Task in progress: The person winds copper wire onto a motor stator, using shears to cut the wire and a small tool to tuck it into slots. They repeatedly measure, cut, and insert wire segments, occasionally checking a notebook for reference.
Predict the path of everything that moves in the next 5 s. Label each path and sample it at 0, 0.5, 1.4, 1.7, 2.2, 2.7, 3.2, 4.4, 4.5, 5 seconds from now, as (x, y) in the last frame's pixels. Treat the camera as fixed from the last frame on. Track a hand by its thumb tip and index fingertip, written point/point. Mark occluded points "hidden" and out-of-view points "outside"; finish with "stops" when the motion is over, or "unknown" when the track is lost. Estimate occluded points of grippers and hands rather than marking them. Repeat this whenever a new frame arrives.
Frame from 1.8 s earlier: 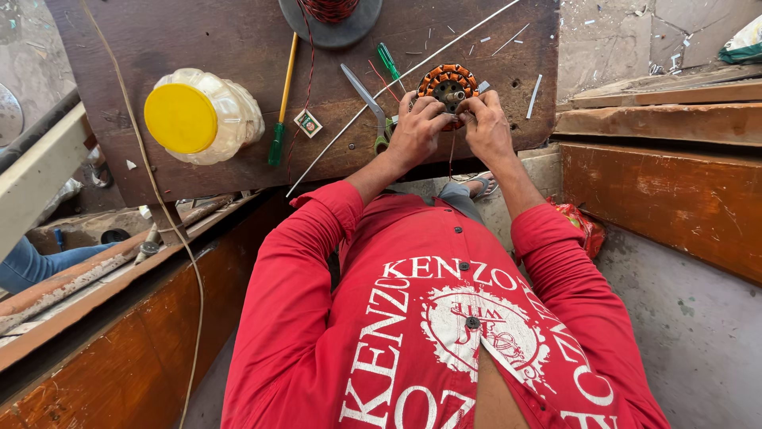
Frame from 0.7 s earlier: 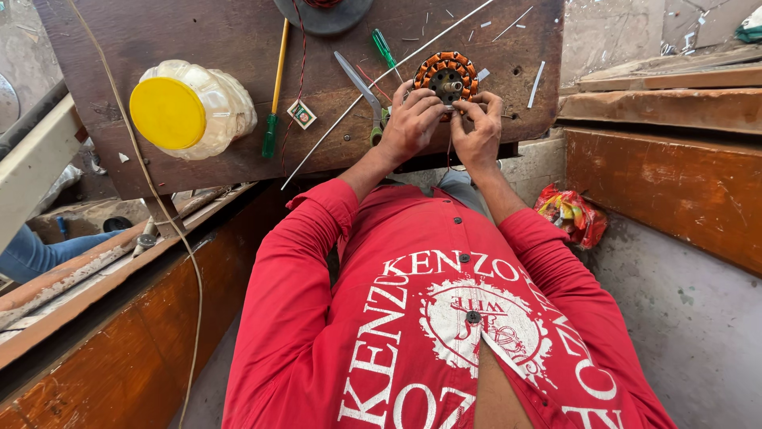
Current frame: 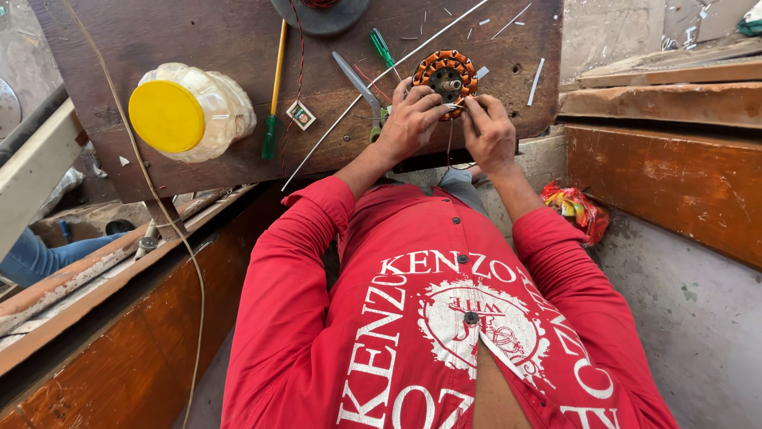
copper-wound motor stator: (445, 82) (442, 81) (485, 58) (473, 60) (489, 66) (495, 65) (469, 54) (438, 66) (437, 66) (431, 71)
left hand: (438, 118)/(449, 107) (433, 118)/(442, 109) (474, 90)/(482, 75) (465, 92)/(473, 77) (478, 97)/(486, 82) (481, 104)/(491, 74) (459, 100)/(460, 92) (424, 102)/(426, 83) (428, 103)/(437, 86) (417, 105)/(427, 97)
right hand: (467, 115)/(470, 98) (455, 133)/(448, 114) (481, 86)/(487, 82) (469, 85)/(477, 80) (486, 91)/(498, 91) (493, 105)/(490, 82) (477, 92)/(486, 81) (441, 97)/(444, 84) (441, 98)/(444, 85) (436, 105)/(441, 89)

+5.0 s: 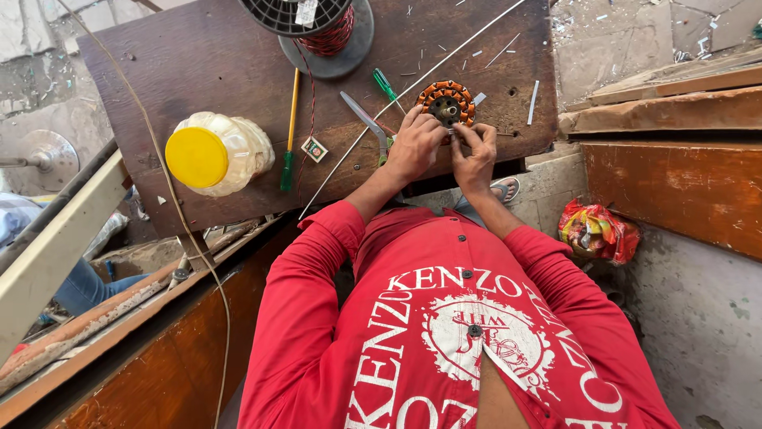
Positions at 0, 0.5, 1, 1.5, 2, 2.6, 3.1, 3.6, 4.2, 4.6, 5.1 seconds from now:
copper-wound motor stator: (445, 110) (438, 108) (432, 109) (425, 110) (426, 107) (409, 125) (406, 127) (402, 126) (411, 127) (421, 120) (433, 117)
wooden drawer: hidden hidden (459, 176) (460, 171) (456, 182) (455, 197) (458, 190) stops
white tying thread: hidden hidden hidden hidden hidden hidden hidden hidden hidden (467, 213) (511, 72)
left hand: (435, 139)/(443, 132) (434, 139)/(439, 132) (430, 138)/(434, 132) (426, 136)/(428, 131) (423, 136)/(428, 131) (408, 152)/(412, 146) (408, 155)/(412, 147) (406, 155)/(410, 148) (412, 157)/(417, 149) (420, 150)/(425, 143) (433, 149)/(437, 142)
right hand: (452, 139)/(456, 124) (448, 137)/(453, 127) (455, 145)/(460, 137) (447, 187)/(456, 191) (426, 184)/(434, 184) (416, 207)/(420, 200) (406, 161)/(407, 143) (407, 149)/(407, 130) (414, 165)/(416, 147) (493, 239)/(490, 242) (538, 90)/(541, 81)

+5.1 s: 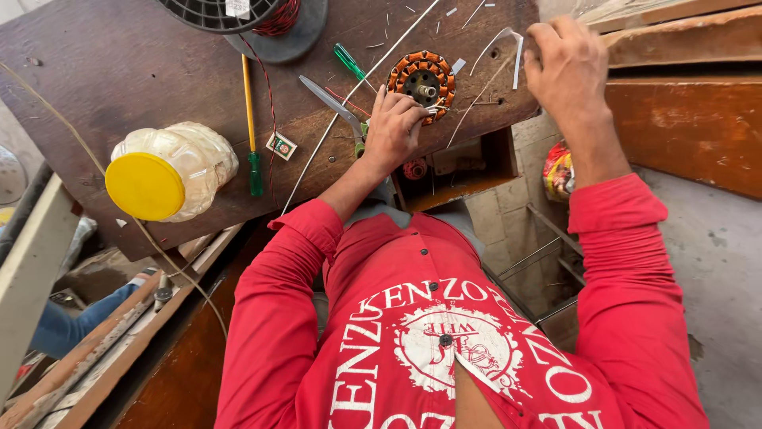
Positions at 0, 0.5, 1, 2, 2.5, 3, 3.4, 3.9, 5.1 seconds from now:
copper-wound motor stator: (421, 86) (425, 87) (436, 90) (435, 83) (434, 82) (435, 79) (431, 76) (431, 81) (423, 86)
white tying thread: (506, 32) (491, 87) (464, 118) (445, 111) (444, 110) (437, 108) (449, 112) (442, 105) (431, 110)
left hand: (422, 121)/(426, 113) (423, 124)/(429, 118) (436, 122)/(438, 113) (435, 113)/(434, 94) (434, 112)/(433, 94) (433, 111)/(436, 89) (431, 109)/(433, 104) (431, 112)/(432, 107) (419, 103)/(417, 101)
right hand: (536, 52)/(539, 41) (490, 59)/(492, 52) (468, 127)/(470, 127) (443, 124)/(455, 116) (441, 125)/(452, 114) (440, 112)/(443, 108) (451, 118)/(455, 120) (437, 108)/(447, 106) (428, 115)/(445, 102)

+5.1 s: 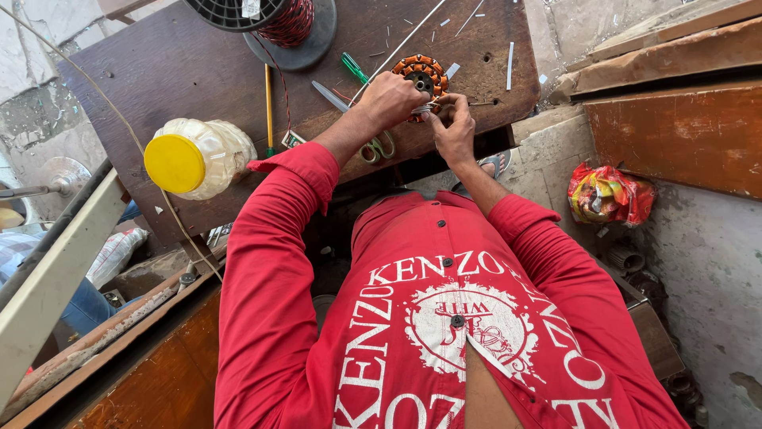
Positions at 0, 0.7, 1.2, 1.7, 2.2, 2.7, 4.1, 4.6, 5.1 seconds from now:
copper-wound motor stator: (419, 86) (411, 76) (414, 83) (429, 97) stops
white tying thread: (429, 110) (423, 118) (424, 121) (431, 130) (426, 131) (434, 127) (435, 123) stops
left hand: (416, 104)/(415, 102) (424, 111)/(419, 98) (421, 129)/(419, 122) (425, 126)/(422, 124) (427, 135)/(429, 129) (419, 130)/(415, 128) (423, 131)/(426, 120) stops
right hand: (425, 114)/(442, 102) (422, 124)/(439, 109) (435, 144)/(436, 134) (438, 135)/(431, 131) (430, 135)/(428, 128) (451, 133)/(450, 119) (435, 127)/(441, 119) (434, 129)/(442, 119) (436, 126)/(433, 115)

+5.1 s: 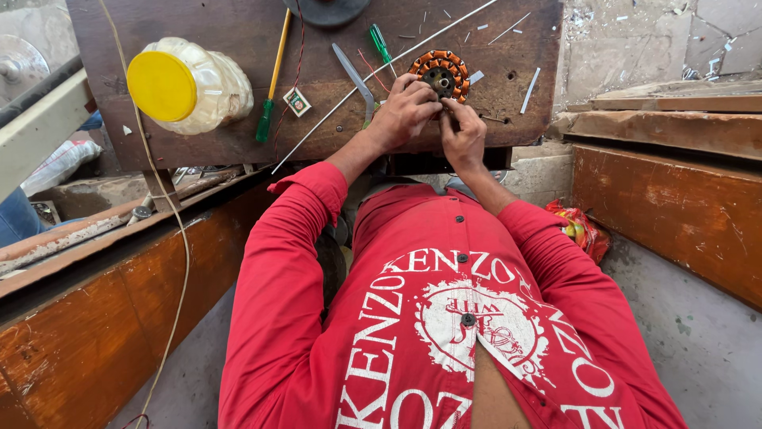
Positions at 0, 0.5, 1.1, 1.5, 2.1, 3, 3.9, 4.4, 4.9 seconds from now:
white tying thread: (442, 105) (444, 107) (443, 112) (437, 124) (434, 123) (442, 116) (437, 107) (428, 126) (428, 121)
left hand: (431, 115)/(436, 109) (430, 119)/(440, 109) (434, 117)/(439, 109) (438, 146)/(424, 134) (433, 135)/(428, 126) (431, 132)/(435, 119) (430, 103)/(428, 102) (424, 135)/(431, 132) (426, 129)/(422, 130)
right hand: (444, 113)/(444, 100) (445, 114)/(449, 106) (448, 116)/(446, 105) (446, 118)/(447, 108) (443, 116)/(444, 105) (450, 120)/(451, 115) (444, 116)/(450, 120) (427, 151)/(428, 151) (436, 136)/(435, 142)

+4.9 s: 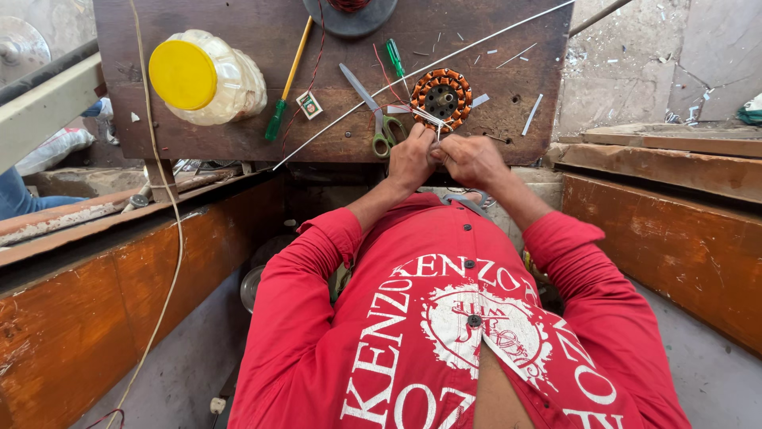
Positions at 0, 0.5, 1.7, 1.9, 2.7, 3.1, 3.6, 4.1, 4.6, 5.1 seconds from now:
green-handled scissors: (375, 110) (375, 110) (380, 168) (450, 156) (435, 141) (432, 146) (501, 113) (483, 126) (483, 105) (483, 105)
white tying thread: (438, 133) (449, 127) (423, 142) (425, 142) (425, 146) (423, 150) (427, 156) (455, 153) (441, 156) (443, 142)
left hand: (435, 141)/(431, 142) (445, 119)/(442, 118) (421, 164)/(409, 148) (421, 152)/(411, 126) (424, 152)/(419, 152) (423, 155)/(424, 146) (419, 167)/(421, 165) (447, 159)/(452, 157) (431, 145)/(437, 143) (416, 128)/(421, 91)
right hand: (445, 149)/(444, 154) (452, 146)/(459, 144) (413, 221)/(383, 173) (451, 205)/(448, 146) (433, 177)/(447, 142) (430, 181)/(443, 143) (488, 147)/(504, 120) (466, 153)/(474, 134) (448, 153)/(447, 151) (440, 153)/(450, 152)

